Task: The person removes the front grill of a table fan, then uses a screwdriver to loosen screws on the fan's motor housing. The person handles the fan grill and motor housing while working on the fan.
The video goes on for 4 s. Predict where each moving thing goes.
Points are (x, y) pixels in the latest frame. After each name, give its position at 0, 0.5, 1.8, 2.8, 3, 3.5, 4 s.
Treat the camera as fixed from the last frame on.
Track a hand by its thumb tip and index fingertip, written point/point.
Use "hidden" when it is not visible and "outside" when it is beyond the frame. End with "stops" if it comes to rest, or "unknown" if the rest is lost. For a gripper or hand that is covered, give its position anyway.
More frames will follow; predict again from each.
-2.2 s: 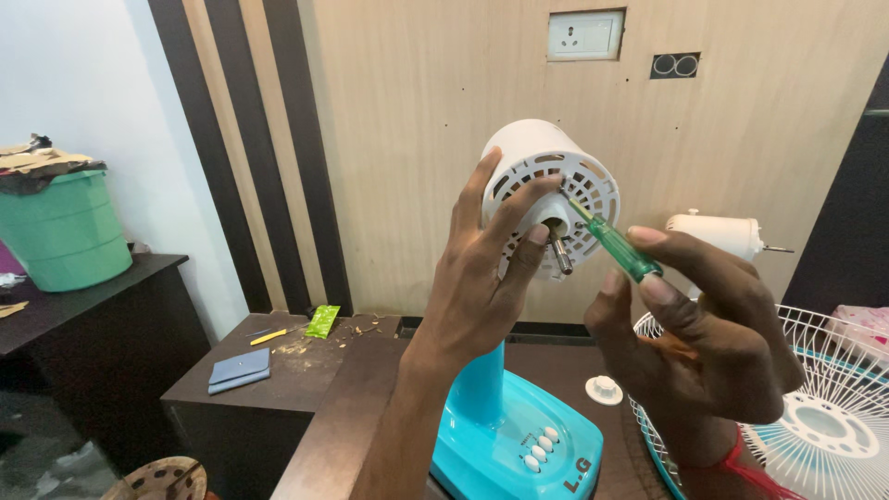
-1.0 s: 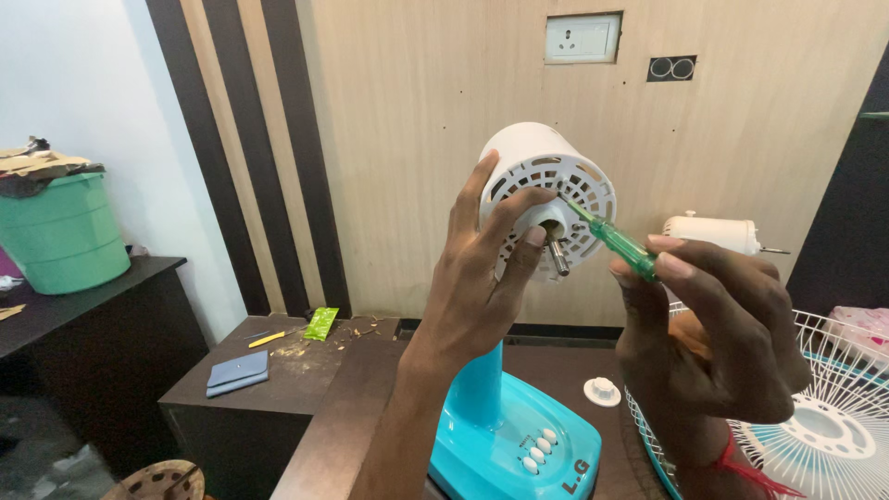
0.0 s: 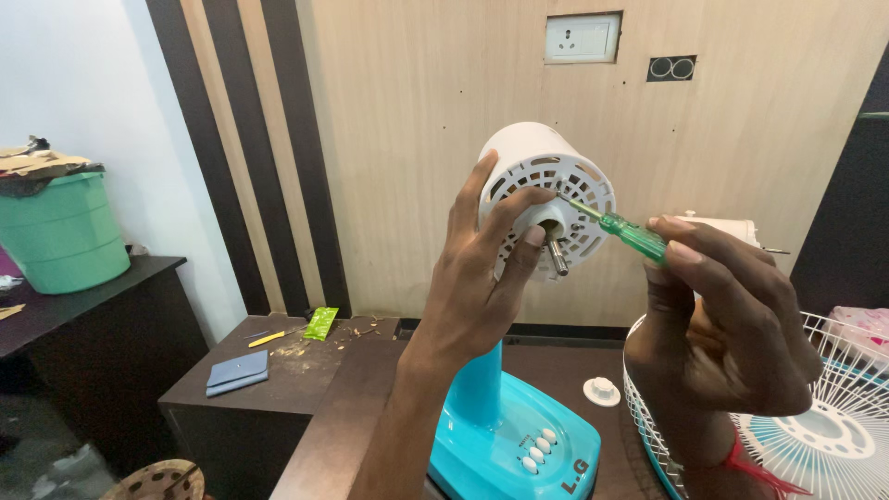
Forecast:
green screwdriver: (622, 229) (608, 239) (613, 237) (618, 238) (622, 236) (623, 236) (606, 241)
right hand: (652, 252)/(678, 252) (615, 265)/(652, 257) (613, 268)/(647, 260) (633, 257)/(674, 247) (640, 259)/(676, 244) (640, 254)/(679, 250) (613, 278)/(645, 271)

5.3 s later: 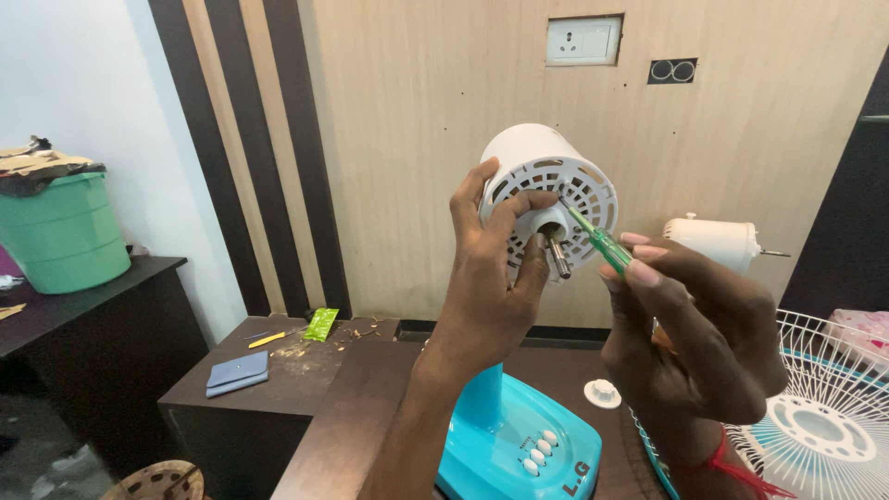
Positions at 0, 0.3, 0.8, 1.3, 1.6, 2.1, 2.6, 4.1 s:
green screwdriver: (603, 243) (604, 241) (615, 244) (615, 244) (613, 246) (595, 248) (625, 251) (602, 257)
right hand: (607, 272)/(637, 267) (621, 267)/(640, 260) (618, 267)/(657, 258) (614, 268)/(651, 264) (619, 272)/(657, 264) (596, 279)/(628, 277) (585, 236)/(600, 201) (554, 266)/(569, 191)

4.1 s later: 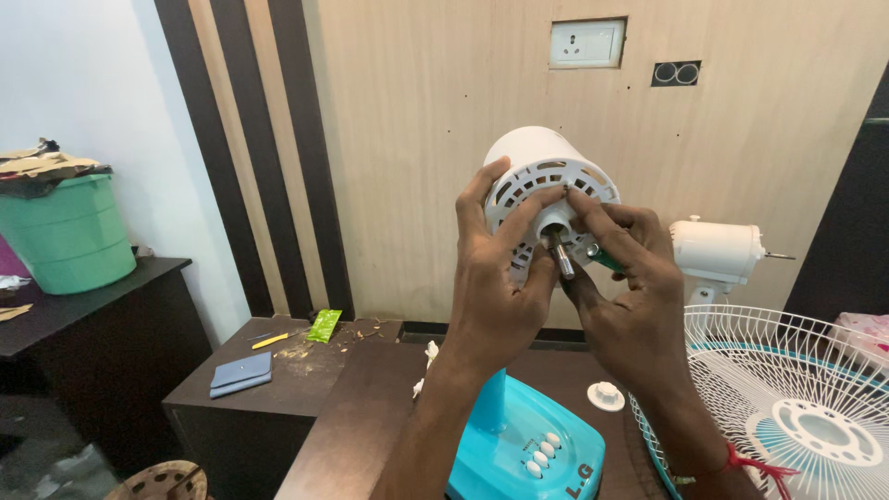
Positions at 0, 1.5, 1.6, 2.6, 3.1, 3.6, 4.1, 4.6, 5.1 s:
green screwdriver: (606, 258) (688, 281) (697, 283) (670, 413) (632, 423) (633, 423) (634, 422) (635, 422) (690, 300)
small metal screw: (567, 190) (620, 223) (623, 226) hidden hidden hidden hidden (643, 479) (643, 479)
left hand: (543, 252)/(559, 193) (545, 322)/(607, 238) (547, 323)/(606, 242) (562, 269)/(529, 171) (559, 265)/(522, 182) (561, 268)/(523, 183) stops
right hand: (558, 268)/(573, 193) (615, 232)/(634, 220) (616, 229)/(638, 217) (649, 424)/(618, 384) (631, 432)/(614, 421) (625, 433)/(633, 437) (622, 439)/(620, 435) (626, 442)/(624, 425) (659, 301)/(657, 285)

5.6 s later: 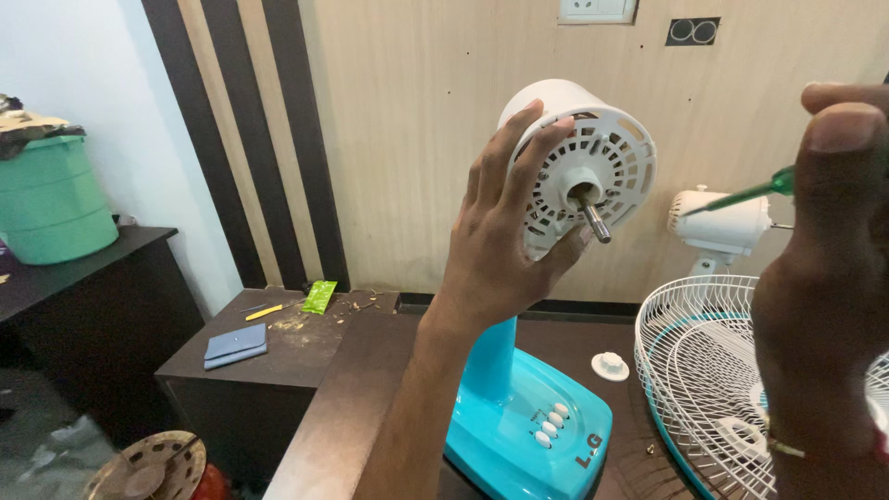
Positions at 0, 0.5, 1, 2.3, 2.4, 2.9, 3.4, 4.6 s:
green screwdriver: (757, 192) (747, 272) (689, 283) (673, 273) (669, 272) (662, 269) (684, 253) (676, 258)
left hand: (590, 234)/(558, 134) (590, 234)/(560, 132) (603, 212)/(564, 123) (610, 218)/(565, 125) (610, 220)/(566, 124) (589, 207)/(576, 141) (582, 223)/(577, 160) (586, 223)/(575, 160)
right hand: (808, 169)/(790, 147) (714, 278)/(725, 249) (662, 281)/(676, 269) (629, 257)/(670, 253) (619, 257)/(657, 251) (621, 254)/(653, 254) (649, 255)/(762, 256) (659, 274)/(723, 281)

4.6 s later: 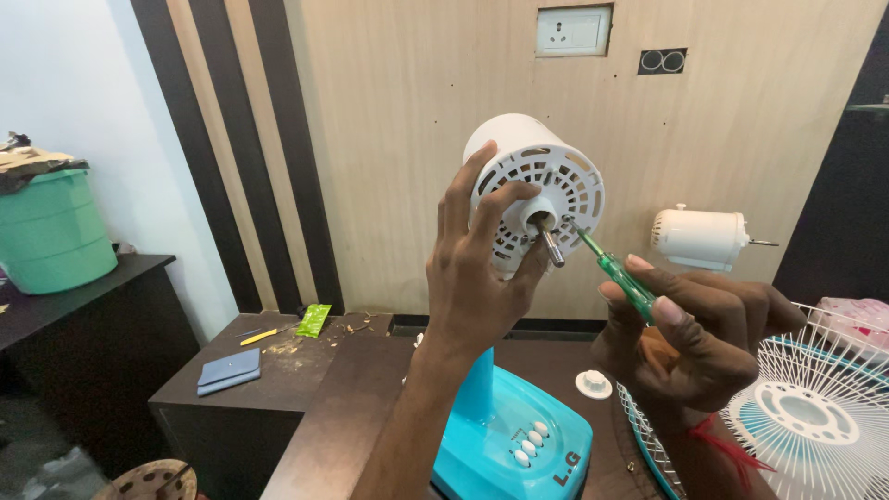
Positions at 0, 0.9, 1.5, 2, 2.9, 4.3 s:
left hand: (546, 245)/(529, 189) (546, 247)/(530, 191) (547, 245)/(530, 191) (545, 248)/(528, 192) (546, 240)/(523, 193) (567, 231)/(501, 151)
right hand: (609, 291)/(657, 299) (602, 291)/(675, 313) (608, 286)/(680, 316) (607, 276)/(678, 307) (611, 286)/(670, 298) (600, 282)/(656, 296)

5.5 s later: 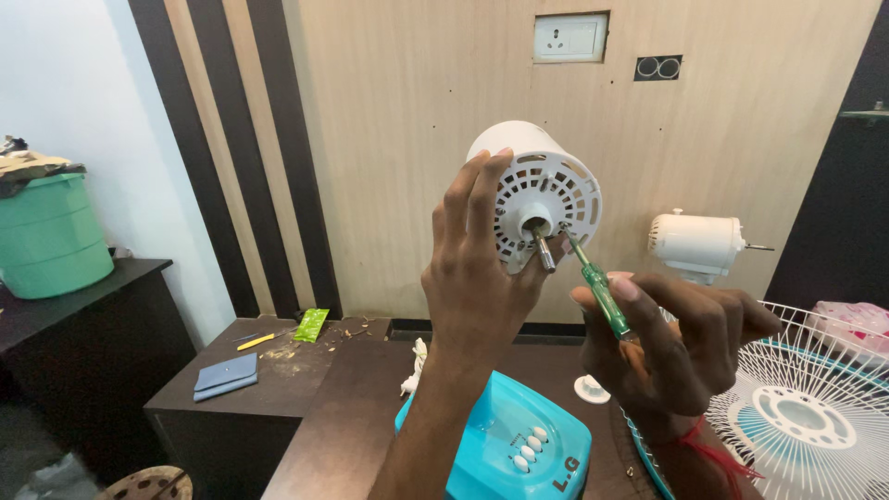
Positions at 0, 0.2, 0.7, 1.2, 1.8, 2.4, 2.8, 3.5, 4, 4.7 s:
green screwdriver: (597, 286) (601, 288) (606, 282) (617, 275) stops
right hand: (584, 293)/(618, 282) (590, 293)/(653, 299) (596, 302)/(642, 311) (610, 290)/(659, 305) (614, 288)/(661, 305) (594, 292)/(658, 314) (602, 296)/(673, 322) (631, 299)/(664, 317) (616, 292)/(672, 320) (610, 294)/(661, 320)

